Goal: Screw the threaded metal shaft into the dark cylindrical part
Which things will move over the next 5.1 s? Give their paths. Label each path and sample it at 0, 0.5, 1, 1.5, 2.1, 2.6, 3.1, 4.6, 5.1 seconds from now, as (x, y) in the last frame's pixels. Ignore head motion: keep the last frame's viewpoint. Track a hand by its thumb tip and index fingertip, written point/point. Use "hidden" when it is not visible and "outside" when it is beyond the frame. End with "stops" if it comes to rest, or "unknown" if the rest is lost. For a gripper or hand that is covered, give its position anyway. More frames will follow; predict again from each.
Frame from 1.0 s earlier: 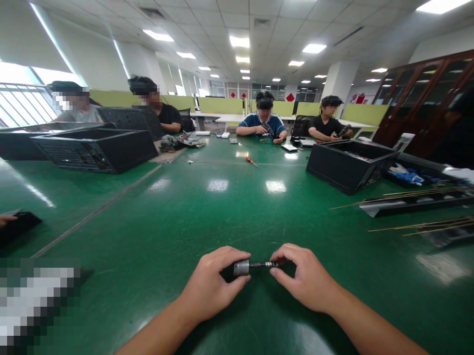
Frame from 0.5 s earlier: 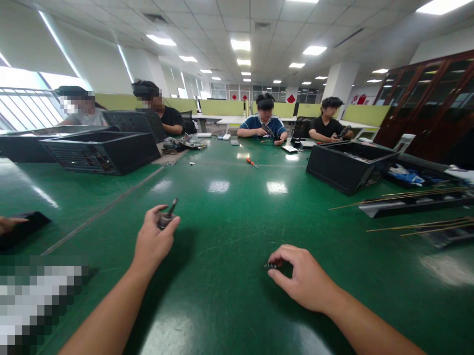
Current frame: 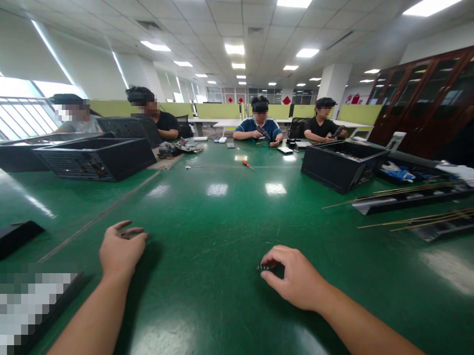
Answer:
dark metal cylinder with protruding shaft: (127, 237) (138, 242) (138, 242) (138, 242) (168, 233) (242, 264) (240, 267) (246, 264) (245, 265)
small metal coil spring: (265, 267) (252, 272) (177, 252) (122, 237) (162, 230) (249, 262) (256, 266) (260, 265) (256, 267)
left hand: (146, 228)/(133, 218) (259, 285)/(265, 270) unknown
right hand: (265, 274)/(262, 270) (252, 275)/(246, 281) (255, 281)/(247, 276) (254, 286)/(246, 279) (259, 281)/(250, 276) (272, 275)/(260, 252) (263, 279)/(257, 261) unknown

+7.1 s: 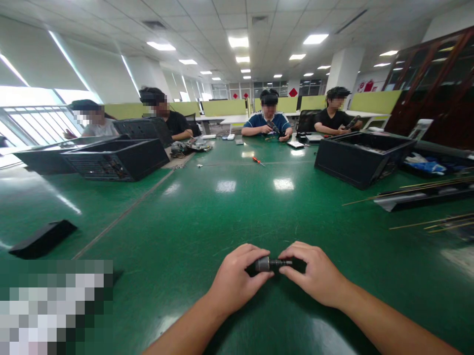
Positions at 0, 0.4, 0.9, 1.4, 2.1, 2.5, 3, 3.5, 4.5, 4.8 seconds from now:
dark metal cylinder with protruding shaft: (265, 264) (264, 262) (263, 260) (263, 260) (174, 221) (163, 229) (167, 234) stops
small metal coil spring: (280, 263) (282, 261) (287, 259) (289, 257) (292, 257) (290, 258) (278, 267) (159, 211) (149, 223) (151, 228)
left hand: (269, 274)/(272, 257) (267, 271)/(270, 254) (266, 270)/(269, 253) (266, 268)/(268, 251) (189, 216)/(183, 221) (177, 225)/(167, 230) (286, 278)/(289, 262) (168, 214)/(163, 201) (160, 220)/(149, 211) (164, 223)/(153, 216)
right hand: (283, 269)/(279, 265) (285, 267)/(281, 263) (288, 264)/(284, 261) (289, 262)/(285, 259) (290, 263)/(286, 259) (289, 264)/(285, 259) (280, 268)/(280, 287) (279, 272)/(270, 275) (280, 287)/(269, 277) (280, 288)/(269, 278)

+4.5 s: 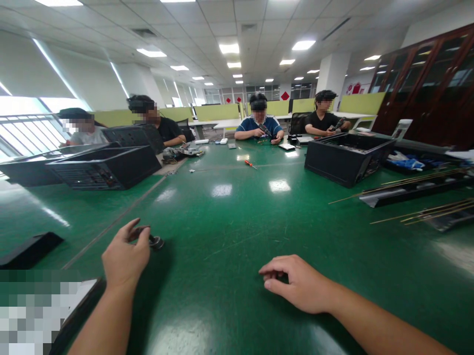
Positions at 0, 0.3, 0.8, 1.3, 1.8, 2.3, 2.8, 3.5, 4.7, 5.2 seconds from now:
dark metal cylinder with protruding shaft: (155, 242) (155, 242) (155, 242) (156, 241) (154, 231) (250, 267) (255, 271) (256, 272) (254, 271) (253, 269)
small metal coil spring: (138, 232) (140, 236) (145, 235) (150, 236) (150, 225) (260, 263) (268, 267) (272, 269) (269, 267) (273, 266)
left hand: (149, 228)/(138, 219) (153, 231)/(142, 224) (155, 234)/(143, 234) (161, 235)/(149, 238) (171, 232)/(160, 229) (253, 274)/(260, 257) (260, 279)/(268, 265) (261, 281)/(267, 269) (257, 278)/(263, 265) (254, 277)/(261, 262)
right hand: (266, 286)/(257, 277) (266, 287)/(256, 278) (267, 289)/(257, 280) (268, 290)/(257, 280) (271, 286)/(259, 275) (275, 277)/(266, 246) (271, 277)/(266, 267) (269, 277)/(266, 274) (273, 274)/(269, 270) (273, 272)/(270, 269)

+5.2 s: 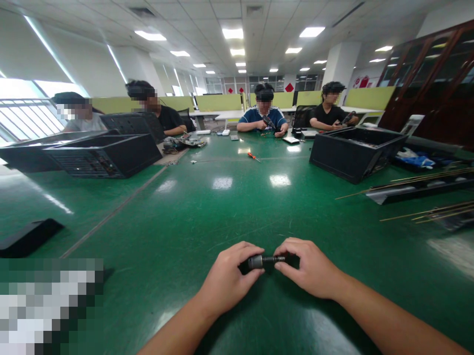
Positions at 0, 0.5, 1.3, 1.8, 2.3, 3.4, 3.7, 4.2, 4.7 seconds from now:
dark metal cylinder with protruding shaft: (258, 262) (257, 260) (251, 259) (160, 220) (159, 233) stops
small metal coil spring: (278, 259) (280, 257) (283, 255) (283, 255) (281, 253) (147, 220) (150, 222) stops
left hand: (259, 270)/(267, 256) (257, 268)/(265, 253) (254, 267)/(259, 251) (176, 218)/(170, 214) (172, 216)/(140, 202) (148, 216)/(144, 214) (151, 215)/(146, 214) (155, 217)/(145, 213) (157, 218)/(147, 213)
right hand: (279, 266)/(275, 262) (280, 264)/(277, 261) (281, 261)/(278, 259) (281, 262)/(278, 259) (279, 258)/(274, 259) (273, 260)/(266, 269) (272, 262)/(266, 269) (273, 265)/(265, 271) (272, 273)/(263, 272)

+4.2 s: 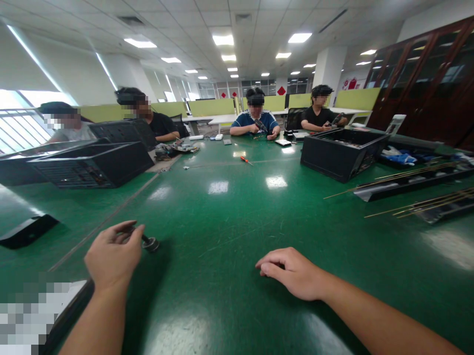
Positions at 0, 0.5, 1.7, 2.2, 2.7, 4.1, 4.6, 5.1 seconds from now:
dark metal cylinder with protruding shaft: (150, 244) (150, 244) (253, 278) (251, 270) (253, 273) (250, 267) (249, 265) (248, 261)
small metal coil spring: (136, 232) (138, 235) (266, 270) (266, 268) (270, 270) (266, 264) (272, 262) (274, 257)
left hand: (145, 226)/(135, 223) (148, 227)/(137, 223) (258, 287)/(266, 271) (255, 278)/(260, 264) (258, 282)/(261, 268) (255, 275)/(258, 261) (252, 272)/(256, 259) (251, 269)/(254, 255)
right hand: (262, 267)/(255, 274) (261, 275)/(253, 276) (277, 248)/(268, 253) (269, 279)/(262, 267) (266, 278)/(264, 274) (270, 271)/(268, 268) (273, 268)/(272, 266) (275, 263)/(274, 262)

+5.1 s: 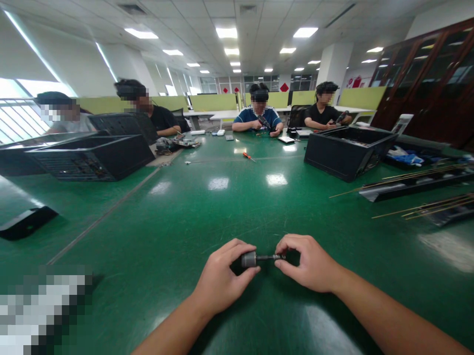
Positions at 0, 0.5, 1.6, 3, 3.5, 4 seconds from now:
dark metal cylinder with protruding shaft: (253, 259) (248, 249) (132, 262) (146, 269) (146, 269) (159, 260)
small metal coil spring: (279, 256) (281, 255) (281, 253) hidden hidden (146, 253)
left hand: (255, 268)/(258, 253) (249, 253)/(253, 245) (152, 253)/(140, 237) unknown
right hand: (279, 263)/(279, 261) (280, 262)/(282, 262) (276, 258)/(276, 258) (278, 289)/(261, 276) (278, 293)/(261, 278) (274, 278)/(262, 263)

